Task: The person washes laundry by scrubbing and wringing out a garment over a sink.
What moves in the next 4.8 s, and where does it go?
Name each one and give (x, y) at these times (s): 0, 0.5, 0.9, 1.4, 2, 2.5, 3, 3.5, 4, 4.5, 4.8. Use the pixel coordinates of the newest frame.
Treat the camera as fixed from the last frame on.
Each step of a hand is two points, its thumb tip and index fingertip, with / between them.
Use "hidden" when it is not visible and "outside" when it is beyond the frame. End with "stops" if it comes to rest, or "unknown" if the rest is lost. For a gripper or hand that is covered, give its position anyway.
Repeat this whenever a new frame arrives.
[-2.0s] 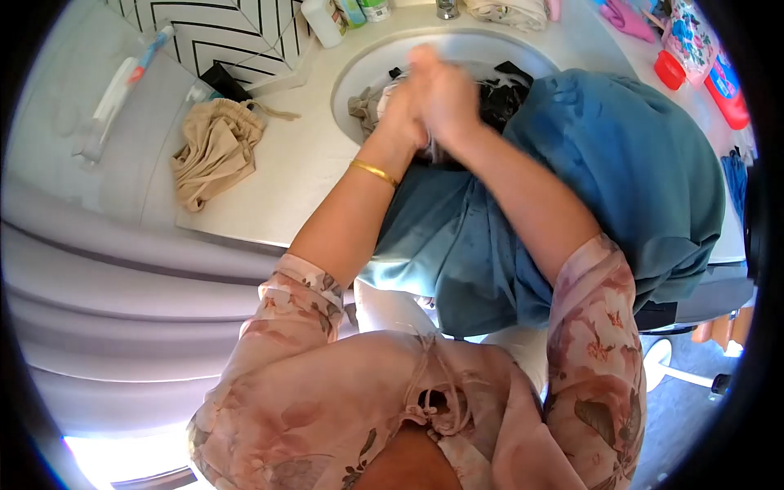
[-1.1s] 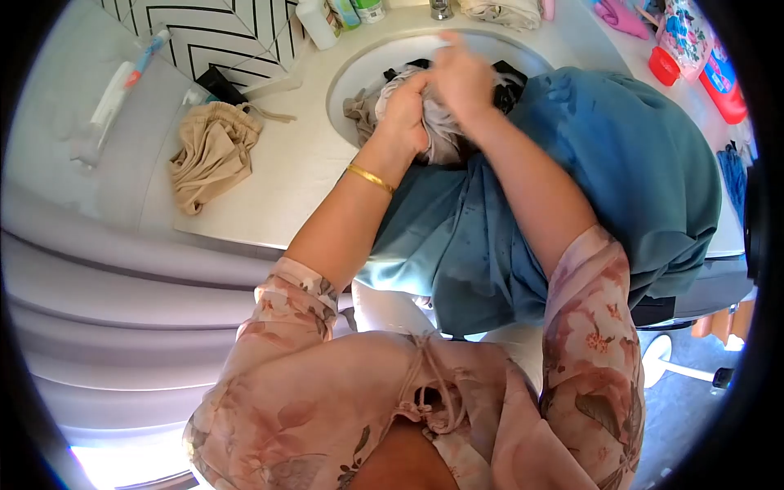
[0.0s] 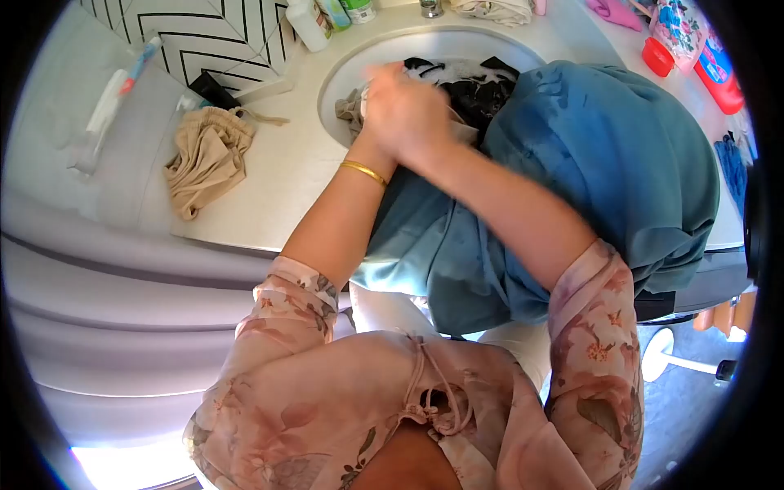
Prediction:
light grey-beige garment: (423, 116) (433, 108) (417, 118) (413, 78) (385, 81) (412, 122) (422, 116) (413, 113) (400, 86) (398, 82) (404, 102)
left hand: (420, 80)/(417, 72) (421, 68)/(435, 65) (408, 66)/(430, 63) (370, 62)/(377, 37) (392, 58)/(406, 56) (400, 57)/(421, 59) (409, 66)/(424, 59) (405, 58)/(426, 67) (342, 51)/(370, 40) (368, 53)/(383, 47) (417, 79)/(428, 77)
right hand: (381, 88)/(395, 72) (411, 60)/(417, 53) (411, 56)/(414, 42) (455, 14)/(445, 20) (377, 79)/(391, 81) (392, 73)/(403, 78) (406, 56)/(411, 63) (385, 67)/(399, 72) (424, 43)/(419, 35) (405, 48)/(406, 51) (411, 45)/(423, 59)

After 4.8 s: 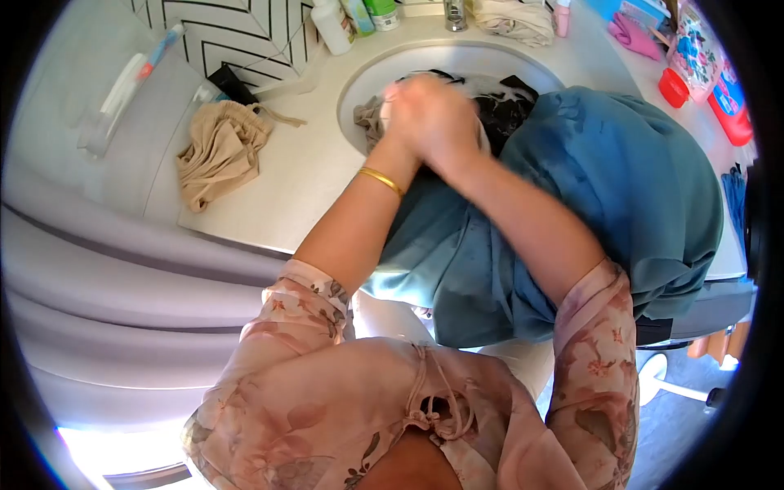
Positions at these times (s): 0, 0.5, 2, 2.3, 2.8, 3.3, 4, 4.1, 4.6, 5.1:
light grey-beige garment: (426, 116) (442, 126) (418, 103) (422, 99) (453, 127) (455, 102) (452, 127) (433, 131) (425, 98) (424, 78)
left hand: (441, 94)/(451, 93) (439, 80)/(455, 81) (438, 100)/(445, 91) (441, 77)/(462, 81) (455, 82)/(468, 87) (403, 55)/(438, 55) (433, 76)/(449, 81) (434, 75)/(451, 80) (378, 58)/(401, 48) (366, 57)/(378, 54)
right hand: (439, 60)/(449, 75) (432, 57)/(448, 72) (415, 96)/(423, 103) (423, 94)/(432, 98) (457, 68)/(459, 78) (498, 25)/(478, 40) (434, 48)/(446, 61) (434, 64)/(445, 72) (461, 45)/(471, 43) (472, 42)/(455, 39)

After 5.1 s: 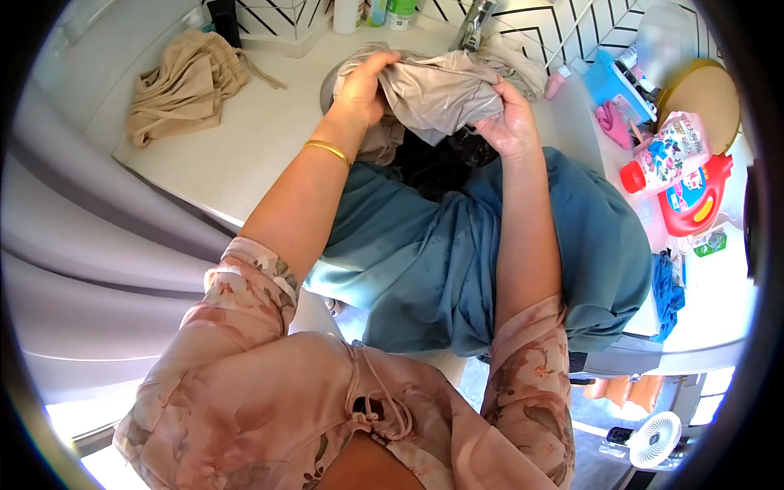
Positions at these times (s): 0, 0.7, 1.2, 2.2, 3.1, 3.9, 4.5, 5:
light grey-beige garment: (435, 92) (439, 97) (426, 95) (423, 88) (418, 91) (399, 102) (442, 123) (419, 138)
left hand: (394, 50)/(400, 52) (411, 61)/(431, 61) (389, 46)/(420, 51) (395, 51)/(432, 56) (395, 60)/(414, 65) (418, 86)/(437, 97) (450, 94)/(467, 102) (430, 97)/(440, 101)
right hand: (491, 80)/(478, 71) (600, 89)/(604, 88) (630, 176)/(638, 174) (454, 52)/(451, 71) (448, 78)/(443, 81) (406, 99)/(409, 102) (479, 88)/(456, 98) (438, 85)/(443, 96)

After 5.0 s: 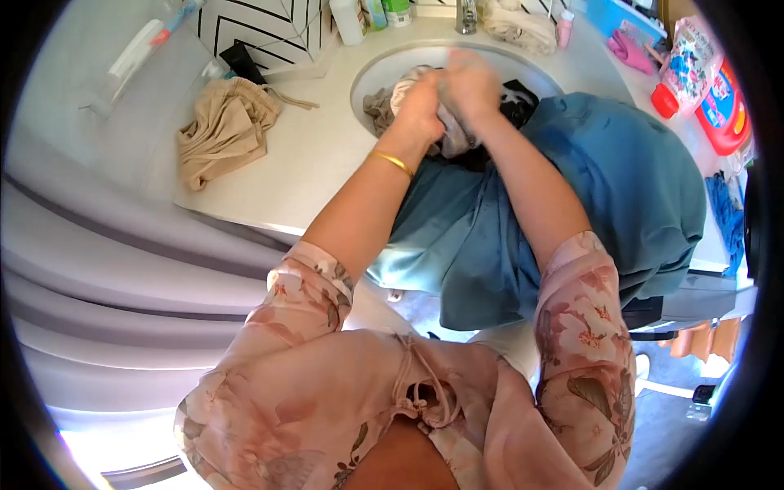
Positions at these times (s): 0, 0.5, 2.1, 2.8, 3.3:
light grey-beige garment: (447, 116) (447, 110) (472, 97) (463, 93) (429, 76)
left hand: (444, 76)/(455, 77) (452, 67)/(468, 76) (471, 75)/(476, 73) (451, 55)/(468, 56) (384, 42)/(410, 34)
right hand: (446, 63)/(456, 73) (455, 69)/(458, 77) (480, 68)/(489, 65) (480, 59)/(481, 64) (445, 124)/(456, 60)

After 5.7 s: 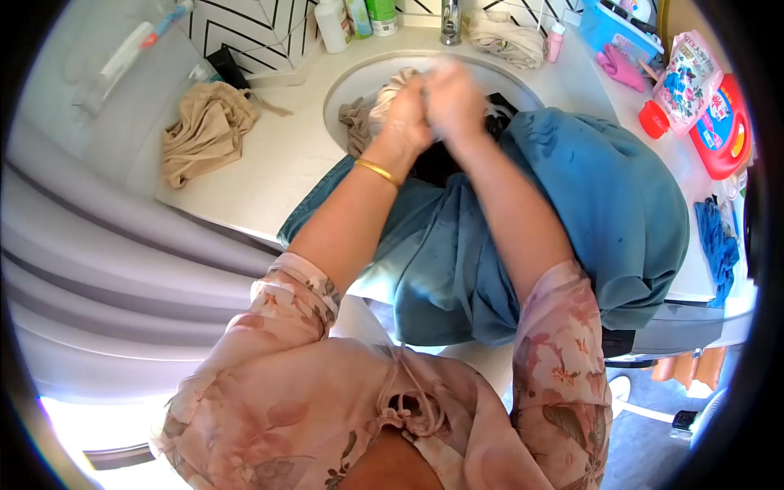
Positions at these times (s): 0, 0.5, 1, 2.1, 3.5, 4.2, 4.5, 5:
light grey-beige garment: (419, 98) (450, 99) (417, 86) (453, 88) (444, 99) (451, 105) (426, 98) (429, 97)
left hand: (435, 80)/(443, 81) (425, 65)/(454, 66) (404, 72)/(433, 69) (436, 67)/(444, 62) (433, 72)/(445, 73) (449, 77)/(458, 79) (435, 76)/(451, 76) (406, 63)/(417, 62)
right hand: (441, 71)/(446, 73) (461, 66)/(464, 80) (414, 78)/(427, 81) (481, 30)/(481, 37) (450, 72)/(454, 74) (461, 73)/(465, 79) (459, 65)/(460, 73) (454, 69)/(433, 77)

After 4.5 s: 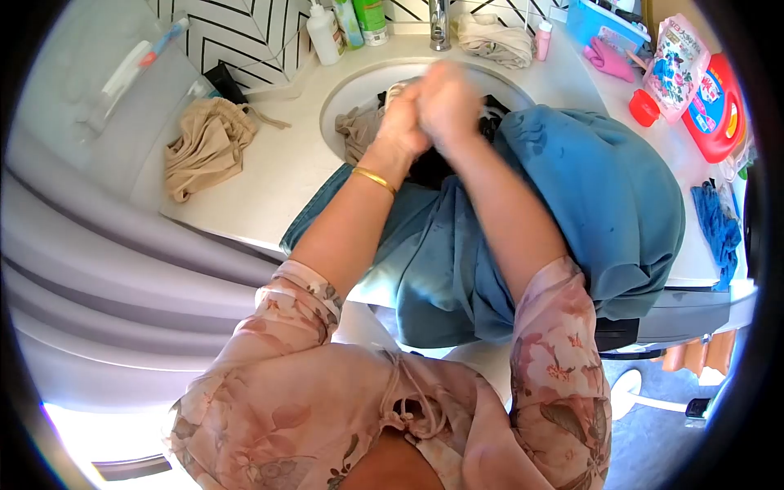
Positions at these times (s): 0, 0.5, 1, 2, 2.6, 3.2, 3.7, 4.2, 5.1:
light grey-beige garment: (416, 104) (420, 103) (428, 109) (417, 101) (412, 118) (440, 113) (389, 87) (404, 106) (428, 121)
left hand: (423, 82)/(439, 81) (395, 71)/(406, 70) (417, 78)/(433, 80) (372, 73)/(382, 62) (405, 83)/(421, 82) (418, 67)/(435, 67) (359, 72)/(367, 57) (412, 84)/(419, 87) (422, 90)/(424, 85)
right hand: (446, 70)/(448, 77) (442, 73)/(422, 83) (428, 80)/(436, 89) (464, 55)/(454, 54) (416, 84)/(421, 81) (451, 50)/(459, 69) (409, 117)/(409, 108) (394, 102)/(407, 89) (419, 73)/(425, 75)

